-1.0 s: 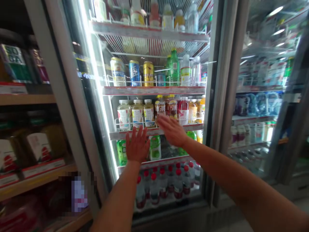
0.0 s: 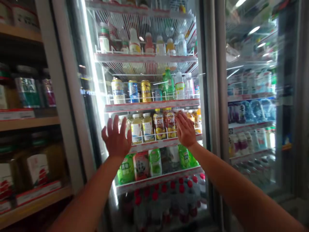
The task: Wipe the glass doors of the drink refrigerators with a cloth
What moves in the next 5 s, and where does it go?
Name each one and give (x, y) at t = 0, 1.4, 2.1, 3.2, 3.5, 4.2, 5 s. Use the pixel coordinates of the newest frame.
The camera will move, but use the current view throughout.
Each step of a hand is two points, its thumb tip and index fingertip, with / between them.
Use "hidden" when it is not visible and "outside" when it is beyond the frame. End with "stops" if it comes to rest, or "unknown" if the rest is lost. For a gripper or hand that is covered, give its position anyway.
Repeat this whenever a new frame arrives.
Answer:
small crumpled beige cloth: (178, 116) (164, 102) (191, 103) (139, 141) (139, 143) (171, 132) (178, 138)
left hand: (130, 133)/(125, 120) (126, 126)/(120, 113) stops
right hand: (179, 128)/(177, 118) (167, 114)/(158, 104) (189, 115)/(185, 103) (149, 149)/(136, 144) (150, 148)/(138, 143) (178, 140)/(170, 133) (183, 147)/(176, 138)

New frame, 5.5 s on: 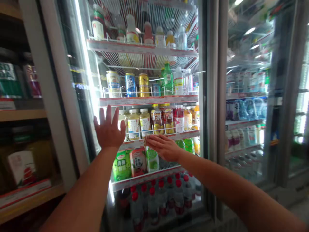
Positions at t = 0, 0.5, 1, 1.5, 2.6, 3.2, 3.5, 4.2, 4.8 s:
small crumpled beige cloth: (147, 140) (136, 119) (141, 90) (139, 110) (159, 92) (151, 102) (148, 106) (157, 98) (159, 103)
right hand: (157, 148)/(144, 142) (145, 131)/(133, 124) (143, 104)/(133, 89) (152, 116)/(136, 111) (160, 107)/(153, 94) (158, 113)/(149, 100) (155, 117)/(145, 106) (160, 111)/(153, 98) (167, 113)/(157, 104)

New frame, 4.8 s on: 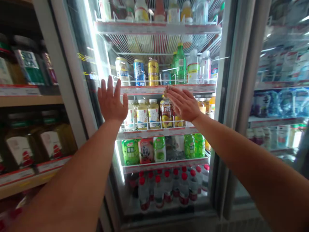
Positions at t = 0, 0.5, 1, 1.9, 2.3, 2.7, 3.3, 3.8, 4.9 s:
small crumpled beige cloth: (168, 92) (179, 85) (172, 88) (204, 82) (212, 82) (214, 84) (199, 90) (200, 76) (133, 104)
left hand: (128, 94)/(119, 81) (127, 95)/(120, 80) (128, 96)/(121, 79) (128, 97)/(120, 80) (128, 97)/(120, 80) (128, 97)/(120, 80) (128, 97)/(120, 80) (127, 97)/(120, 81) (132, 104)/(132, 89)
right hand: (176, 104)/(165, 94) (181, 97)/(176, 83) (178, 102)/(168, 90) (203, 94)/(203, 79) (208, 95)/(212, 78) (209, 96)/(213, 80) (199, 102)/(196, 88) (199, 92)/(192, 78) (154, 121)/(148, 108)

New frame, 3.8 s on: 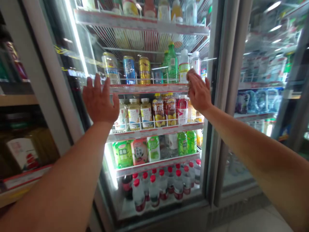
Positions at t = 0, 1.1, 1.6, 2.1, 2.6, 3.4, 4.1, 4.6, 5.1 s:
small crumpled beige cloth: (192, 76) (125, 104) (135, 121) (144, 135) (133, 138) (138, 128) (137, 104) (137, 107) (137, 111)
left hand: (118, 96)/(109, 79) (124, 104)/(123, 88) (136, 129)/(139, 115) (144, 139)/(149, 128) (130, 145)/(140, 136) (137, 135)/(148, 125) (132, 108)/(136, 96) (137, 106)/(140, 105) (139, 115)/(143, 109)
right hand: (191, 91)/(184, 77) (148, 121)/(141, 107) (163, 128)/(158, 117) stops

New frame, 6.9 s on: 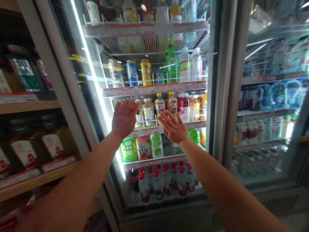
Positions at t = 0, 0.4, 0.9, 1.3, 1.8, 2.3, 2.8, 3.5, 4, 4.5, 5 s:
small crumpled beige cloth: (137, 108) (133, 108) (150, 127) (149, 129) (145, 131) (135, 110) (144, 118) (157, 131) (167, 130) (190, 122) (180, 136)
left hand: (138, 118)/(143, 106) (134, 118)/(139, 106) (145, 131)/(156, 127) (142, 132)/(153, 129) (140, 135)/(151, 132) (136, 120)/(141, 109) (144, 126)/(150, 117) (152, 140)/(161, 134) (165, 139)/(180, 135) (142, 129)/(141, 118) (144, 129)/(141, 119)

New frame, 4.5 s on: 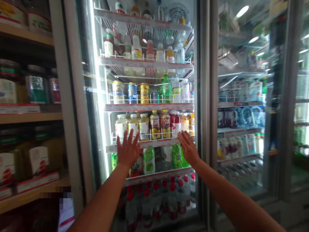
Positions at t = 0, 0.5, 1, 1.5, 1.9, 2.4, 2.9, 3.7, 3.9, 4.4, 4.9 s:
small crumpled beige cloth: (181, 137) (173, 150) (172, 152) (175, 151) (172, 152) (166, 158) (163, 153) (149, 155) (157, 137) (161, 144) (162, 126)
right hand: (183, 143)/(179, 133) (176, 154)/(171, 146) (178, 156)/(171, 148) (178, 157)/(173, 149) (178, 156)/(173, 148) (171, 161)/(164, 156) (167, 158)/(160, 151) (153, 159)/(144, 153) (159, 147)/(154, 138) (165, 150)/(159, 142) (164, 132)/(160, 123)

